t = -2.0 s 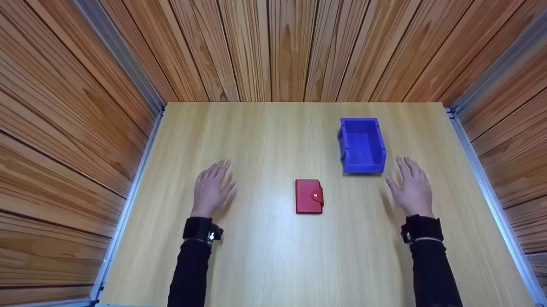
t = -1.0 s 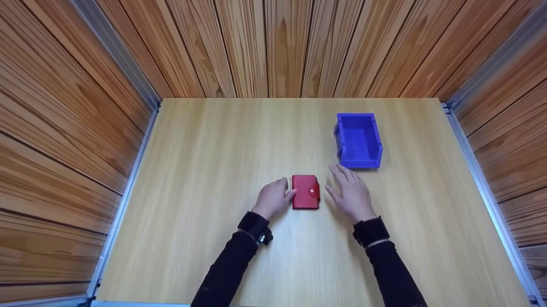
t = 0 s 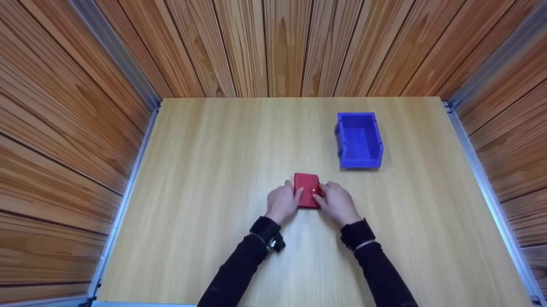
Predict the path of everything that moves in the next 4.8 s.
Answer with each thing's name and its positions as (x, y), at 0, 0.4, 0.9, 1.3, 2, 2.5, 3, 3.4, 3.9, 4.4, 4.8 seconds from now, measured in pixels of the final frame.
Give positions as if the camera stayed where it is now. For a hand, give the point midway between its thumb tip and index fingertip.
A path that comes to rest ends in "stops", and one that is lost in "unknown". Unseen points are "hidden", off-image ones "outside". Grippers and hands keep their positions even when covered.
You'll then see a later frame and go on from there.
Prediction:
left hand: (300, 190) (305, 188) (311, 186) (312, 187) (313, 187) (313, 187) (308, 188) (309, 188) (305, 191) stops
right hand: (320, 191) (321, 191) (323, 192) (324, 193) (323, 190) (325, 192) (335, 196) (339, 196) stops

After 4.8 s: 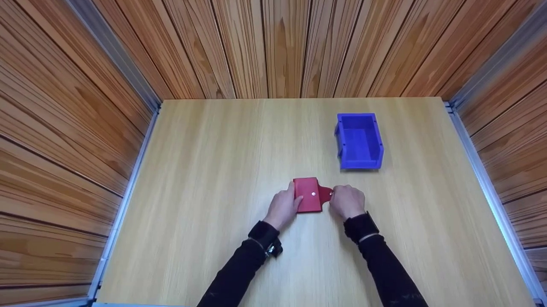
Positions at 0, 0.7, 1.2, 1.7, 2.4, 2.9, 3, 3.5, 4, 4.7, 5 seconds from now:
red card holder wallet: (308, 194) (308, 191) (307, 191) (308, 193) (301, 195) (297, 195) (296, 195) (294, 196) (295, 196) (295, 196) (302, 195)
left hand: (302, 190) (321, 190) (320, 189) (311, 188) (287, 187) (278, 187) (278, 188) (276, 195) (278, 196) (286, 189) (312, 186)
right hand: (342, 198) (341, 198) (340, 198) (341, 198) (341, 197) (340, 197) (340, 197) (340, 198) (320, 189) (314, 196) (314, 196)

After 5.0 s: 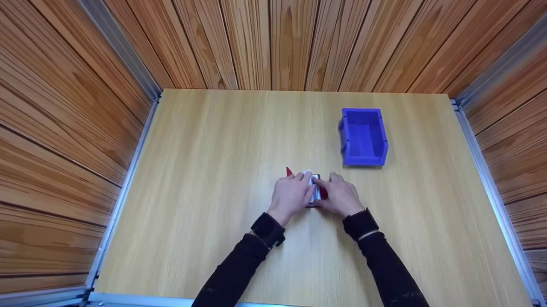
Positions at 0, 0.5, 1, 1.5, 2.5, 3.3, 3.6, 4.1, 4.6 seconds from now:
left hand: (315, 181) (312, 182) (290, 181) (283, 186) stops

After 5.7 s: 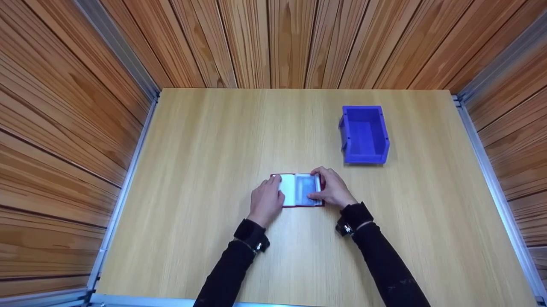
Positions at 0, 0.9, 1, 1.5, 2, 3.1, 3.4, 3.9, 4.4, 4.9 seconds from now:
blue card: (307, 190) (303, 188) (300, 188) (285, 190) stops
right hand: (314, 187) (310, 185) (307, 182) (297, 191) (298, 193) (310, 190) (310, 189) (308, 183) (303, 188) (297, 193)

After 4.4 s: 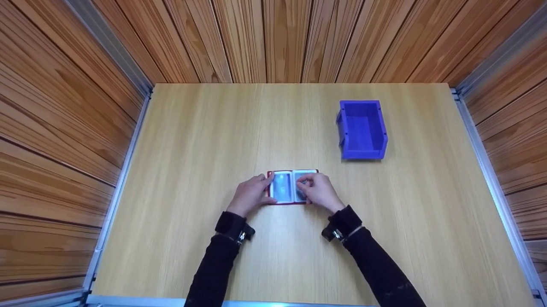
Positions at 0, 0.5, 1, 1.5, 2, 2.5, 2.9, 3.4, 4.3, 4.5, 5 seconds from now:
blue card: (282, 188) (282, 187) (283, 187) (288, 186) (300, 185) (302, 183) (324, 158) (364, 129) (366, 133) (362, 135) (358, 137)
right hand: (300, 185) (294, 190) (295, 189) (301, 188) (313, 186) (316, 184) (337, 160) (376, 133) (378, 137) (374, 139) (369, 144)

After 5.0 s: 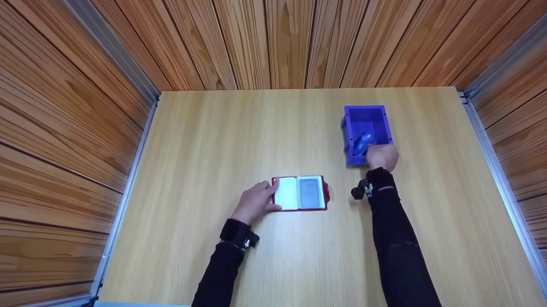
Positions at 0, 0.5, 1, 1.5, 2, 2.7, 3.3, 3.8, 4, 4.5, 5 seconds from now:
right hand: (375, 149) (375, 151) (373, 151) (371, 147) (349, 153) (313, 191) stops

